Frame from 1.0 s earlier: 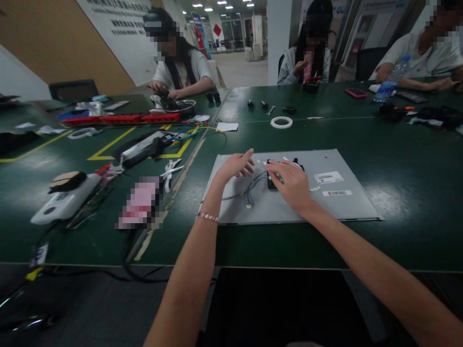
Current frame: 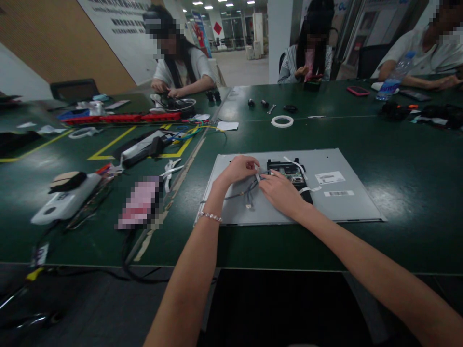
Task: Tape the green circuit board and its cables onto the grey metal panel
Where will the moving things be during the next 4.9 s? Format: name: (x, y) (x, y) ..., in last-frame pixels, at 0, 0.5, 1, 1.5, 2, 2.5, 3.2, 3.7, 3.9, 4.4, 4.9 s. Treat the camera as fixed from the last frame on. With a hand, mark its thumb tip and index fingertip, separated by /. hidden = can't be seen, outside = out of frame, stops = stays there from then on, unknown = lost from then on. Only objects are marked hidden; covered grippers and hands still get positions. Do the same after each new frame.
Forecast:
grey metal panel: (289, 185) (289, 185) (289, 185) (289, 185) (289, 185) (289, 185) (290, 185) (333, 179) (375, 172) (416, 163) (409, 162)
green circuit board in black bracket with cables: (287, 175) (287, 175) (287, 175) (287, 175) (287, 175) (287, 175) (288, 179) (333, 169) (375, 164) (410, 155) (404, 155)
white tape strip: (258, 176) (259, 179) (259, 180) (259, 179) (258, 178) (259, 177) (386, 145) stops
left hand: (256, 172)/(259, 168) (257, 174)/(259, 174) (256, 176)/(258, 172) (258, 176)/(257, 169) (258, 178)/(258, 168) (253, 163)/(254, 160) (242, 160)/(247, 156) (244, 157)/(249, 155) (247, 161)/(252, 159) (254, 166)/(258, 166) (255, 167)/(260, 167)
right hand: (264, 187)/(260, 189) (260, 198)/(260, 197) (260, 200)/(258, 194) (258, 201)/(257, 191) (256, 202)/(258, 193) (252, 218)/(248, 210) (294, 226)/(287, 193) (329, 206)/(333, 183) (354, 190)/(367, 177) (372, 164)/(397, 160) (388, 160)/(406, 155)

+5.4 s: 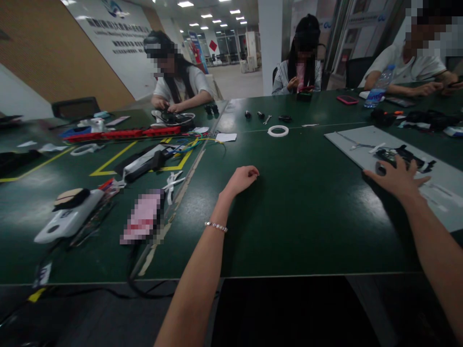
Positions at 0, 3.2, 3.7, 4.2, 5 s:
green circuit board in black bracket with cables: (396, 157) (445, 141) (401, 150) (353, 157) (314, 182)
white tape strip: (377, 148) hidden (380, 132) (322, 150) (286, 175)
white tape strip: hidden hidden hidden (373, 175) (338, 194)
left hand: (255, 177)/(260, 176) (256, 176)/(260, 176) (256, 176)/(260, 176) (260, 168)/(262, 167) (290, 189)/(291, 175)
right hand: (369, 169)/(380, 164) (446, 160)/(450, 147) (416, 158)/(420, 149) (369, 159)/(368, 152) (327, 177)/(323, 172)

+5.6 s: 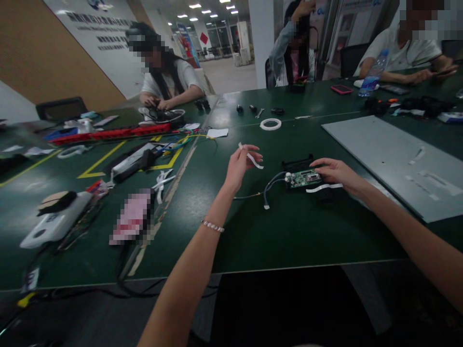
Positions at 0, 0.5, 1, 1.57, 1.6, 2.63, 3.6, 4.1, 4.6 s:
white tape strip: (251, 157) (270, 163) (272, 160) (256, 188) (256, 188) (255, 185) (245, 188) stops
white tape strip: (324, 187) (323, 193) (323, 193) (323, 193) (323, 193) (278, 180) (249, 183) stops
left hand: (248, 146)/(259, 150) (263, 149)/(280, 150) (250, 150)/(267, 149) (267, 157)/(272, 158) (267, 157)/(273, 158) (266, 157)/(273, 165) (262, 156)/(268, 159) (263, 160)/(267, 161) (265, 161)/(270, 164)
right hand: (316, 172)/(310, 166) (307, 162)/(302, 159) (273, 169)/(272, 173) (261, 192)/(263, 192) (265, 188)/(266, 188) (295, 183)/(295, 185) (335, 170)/(331, 182) unknown

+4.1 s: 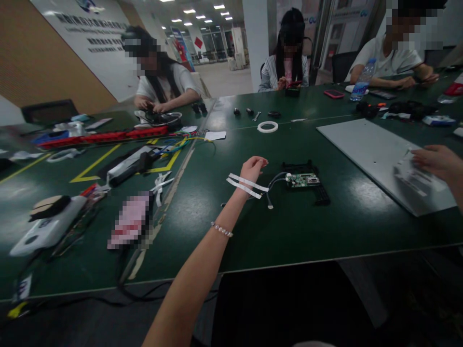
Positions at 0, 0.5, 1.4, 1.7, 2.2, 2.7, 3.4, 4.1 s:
grey metal panel: (391, 155) (391, 155) (391, 155) (387, 155) (382, 156) (353, 156) (335, 162) (303, 175)
green circuit board in black bracket with cables: (303, 179) (303, 179) (303, 179) (303, 179) (303, 179) (303, 179) (296, 180) (275, 169)
white tape strip: (244, 188) (244, 189) (245, 190) (243, 187) (256, 193) (251, 190) (236, 183) (227, 182)
white tape strip: (249, 182) (249, 184) (250, 186) (247, 182) (261, 189) (259, 185) (243, 180) (234, 178)
white tape strip: (405, 155) (409, 147) (257, 160) (250, 162) (259, 160) (277, 167) (268, 160) (252, 149)
left hand: (262, 161)/(266, 162) (264, 162)/(269, 164) (269, 156)/(280, 163) (269, 166)/(270, 165) (277, 179)/(274, 168) (276, 176)/(276, 175) (276, 176)/(275, 178) (259, 161)/(257, 164)

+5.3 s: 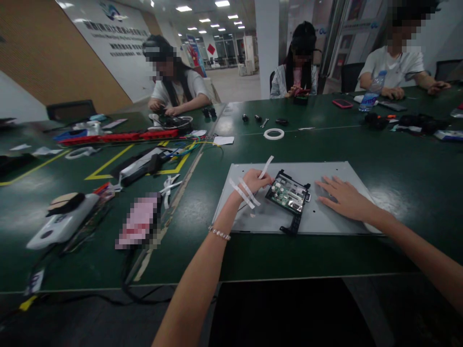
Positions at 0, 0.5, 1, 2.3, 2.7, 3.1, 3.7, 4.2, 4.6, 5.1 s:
green circuit board in black bracket with cables: (288, 196) (286, 195) (284, 187) (282, 189) (283, 188) stops
white tape strip: (242, 195) (240, 197) (240, 201) (243, 197) (242, 197) (245, 198) (254, 205) (248, 198) stops
white tape strip: (250, 192) (247, 196) (246, 197) (248, 193) (248, 193) (250, 194) (262, 205) (255, 194) stops
white tape strip: (266, 167) (260, 170) (260, 171) (251, 166) (258, 168) (258, 166) (298, 183) (293, 177) (286, 175) (286, 176)
left hand: (272, 180)/(270, 186) (270, 181)/(267, 190) (267, 176)/(265, 187) (257, 169)/(261, 171) (266, 178)/(265, 172) (264, 171)/(267, 171) (300, 194)/(303, 212) (285, 176)/(284, 181) (276, 168)/(274, 172) (273, 168)/(273, 172)
right hand: (321, 199)/(317, 182) (298, 213)/(292, 178) (299, 198)/(293, 168) (306, 189)/(302, 173) (294, 196)/(291, 168) (295, 195)/(292, 169) (299, 188)/(293, 178) (308, 180)/(305, 178) (305, 188)/(298, 181) (304, 188)/(297, 186)

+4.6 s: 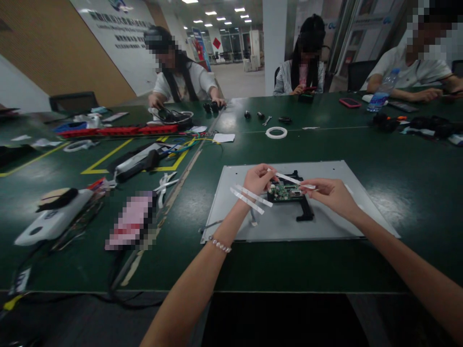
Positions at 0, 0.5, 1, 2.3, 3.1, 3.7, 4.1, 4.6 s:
white tape strip: (247, 200) (249, 203) (249, 202) (260, 190) stops
white tape strip: (254, 196) (256, 198) (256, 197) (267, 190) stops
white tape strip: (288, 178) (288, 180) (303, 174) (297, 180) stops
left hand: (277, 171)/(274, 174) (274, 170)/(274, 175) (270, 166)/(272, 168) (286, 168)/(290, 173) stops
right hand: (307, 193)/(300, 185) (307, 194)/(299, 191) (317, 179)/(309, 175) (306, 186)/(300, 185) (310, 190)/(304, 188) (312, 195)/(302, 193) (318, 204)/(301, 193) (319, 199)/(309, 200)

